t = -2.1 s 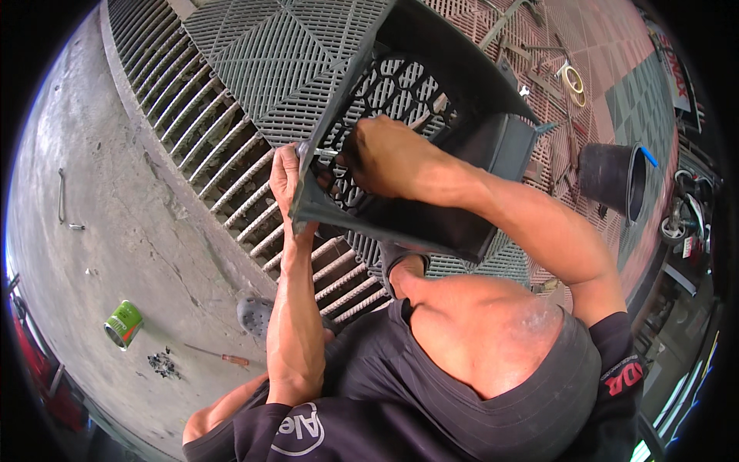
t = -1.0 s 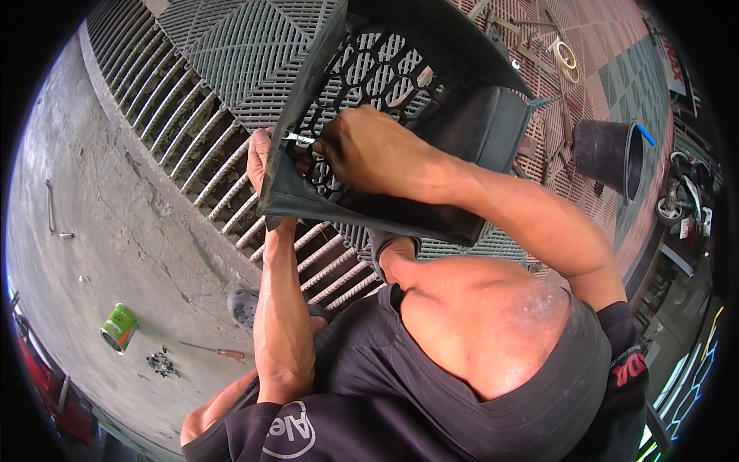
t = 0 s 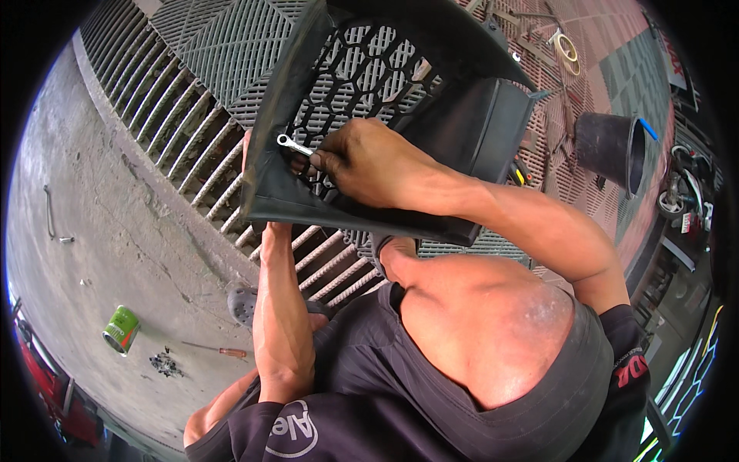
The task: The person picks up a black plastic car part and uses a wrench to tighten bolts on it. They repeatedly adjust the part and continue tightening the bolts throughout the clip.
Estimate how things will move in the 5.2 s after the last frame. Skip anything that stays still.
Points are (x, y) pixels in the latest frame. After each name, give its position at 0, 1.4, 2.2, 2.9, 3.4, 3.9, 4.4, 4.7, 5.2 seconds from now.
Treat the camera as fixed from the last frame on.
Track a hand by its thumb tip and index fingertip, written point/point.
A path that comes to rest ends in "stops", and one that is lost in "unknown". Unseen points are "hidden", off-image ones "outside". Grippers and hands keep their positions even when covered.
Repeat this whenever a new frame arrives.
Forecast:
left hand: (252, 134)/(275, 132) (259, 124)/(288, 128) (254, 130)/(283, 132) (262, 134)/(288, 135) (252, 136)/(281, 135) (257, 138)/(280, 138) (289, 155)/(294, 151) (257, 128)/(282, 129) (255, 132)/(281, 133)
right hand: (315, 157)/(318, 163) (327, 145)/(331, 151) (328, 165)/(333, 172) (315, 147)/(329, 162) (323, 162)/(331, 170) (309, 151)/(327, 160) (331, 159)/(343, 170) (328, 143)/(340, 147) (321, 157)/(339, 159)

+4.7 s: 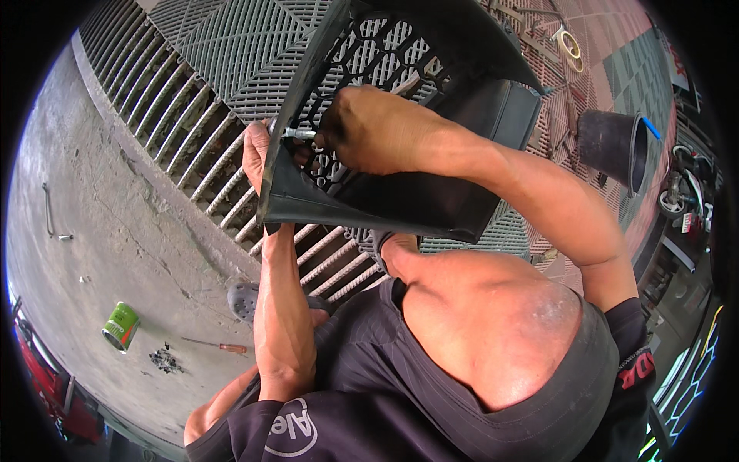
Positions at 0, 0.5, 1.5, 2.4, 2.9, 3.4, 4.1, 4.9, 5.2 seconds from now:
black plastic car air duct with honeycomb grille: (395, 102) (392, 96) (407, 108) (385, 99) (388, 100) (381, 93) (399, 103) (387, 101) (386, 91)
small silver wrench: (307, 134) (304, 133) (320, 143) (294, 144) (301, 141) (296, 132) (304, 141) (303, 131) (303, 128)
left hand: (254, 123)/(279, 123) (251, 127)/(278, 128) (260, 119)/(287, 124) (260, 140)/(284, 133) (246, 122)/(274, 125) (264, 138)/(276, 136) (256, 117)/(284, 126) (261, 139)/(274, 133) (269, 137)/(278, 131)
right hand: (326, 137)/(339, 141) (319, 152)/(337, 153) (330, 152)/(341, 164) (309, 154)/(320, 165) (315, 154)/(318, 163) (310, 142)/(334, 153) (315, 151)/(322, 159) (327, 137)/(343, 141) (317, 133)/(338, 136)

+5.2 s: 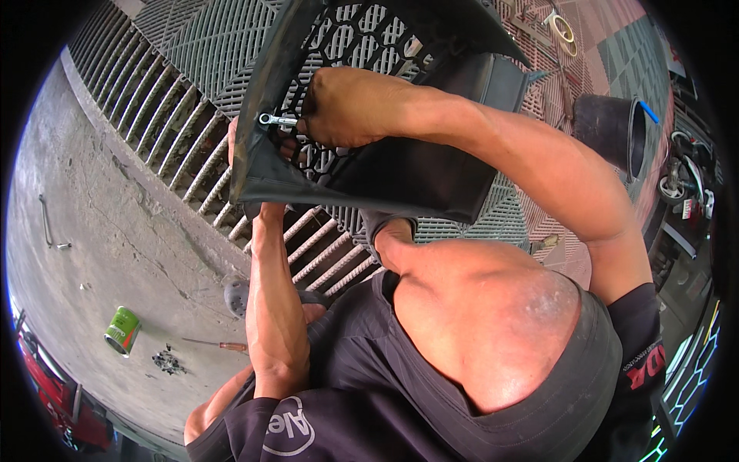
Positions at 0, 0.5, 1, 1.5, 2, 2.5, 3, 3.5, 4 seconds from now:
black plastic car air duct with honeycomb grille: (375, 81) (362, 93) (390, 96) (386, 91) (373, 82) (370, 108) (395, 96) (159, 54) (231, 40)
small silver wrench: (289, 121) (277, 139) (294, 133) (294, 126) (289, 122) (287, 142) (309, 123) (417, 17) (409, 108)
left hand: (258, 132)/(267, 126) (271, 138)/(281, 135) (250, 118)/(275, 124) (240, 115)/(270, 116) (273, 136)/(281, 132) (272, 148)/(257, 132) (251, 108)/(275, 122) (79, 184)/(94, 167) (170, 112)/(183, 97)
right hand: (302, 126)/(325, 128) (284, 150)/(293, 160) (304, 143)/(311, 153) (305, 133)/(311, 136) (302, 132)/(323, 135) (297, 150)/(302, 155) (315, 130)/(320, 130) (414, 18)/(395, 41) (411, 120)/(405, 126)

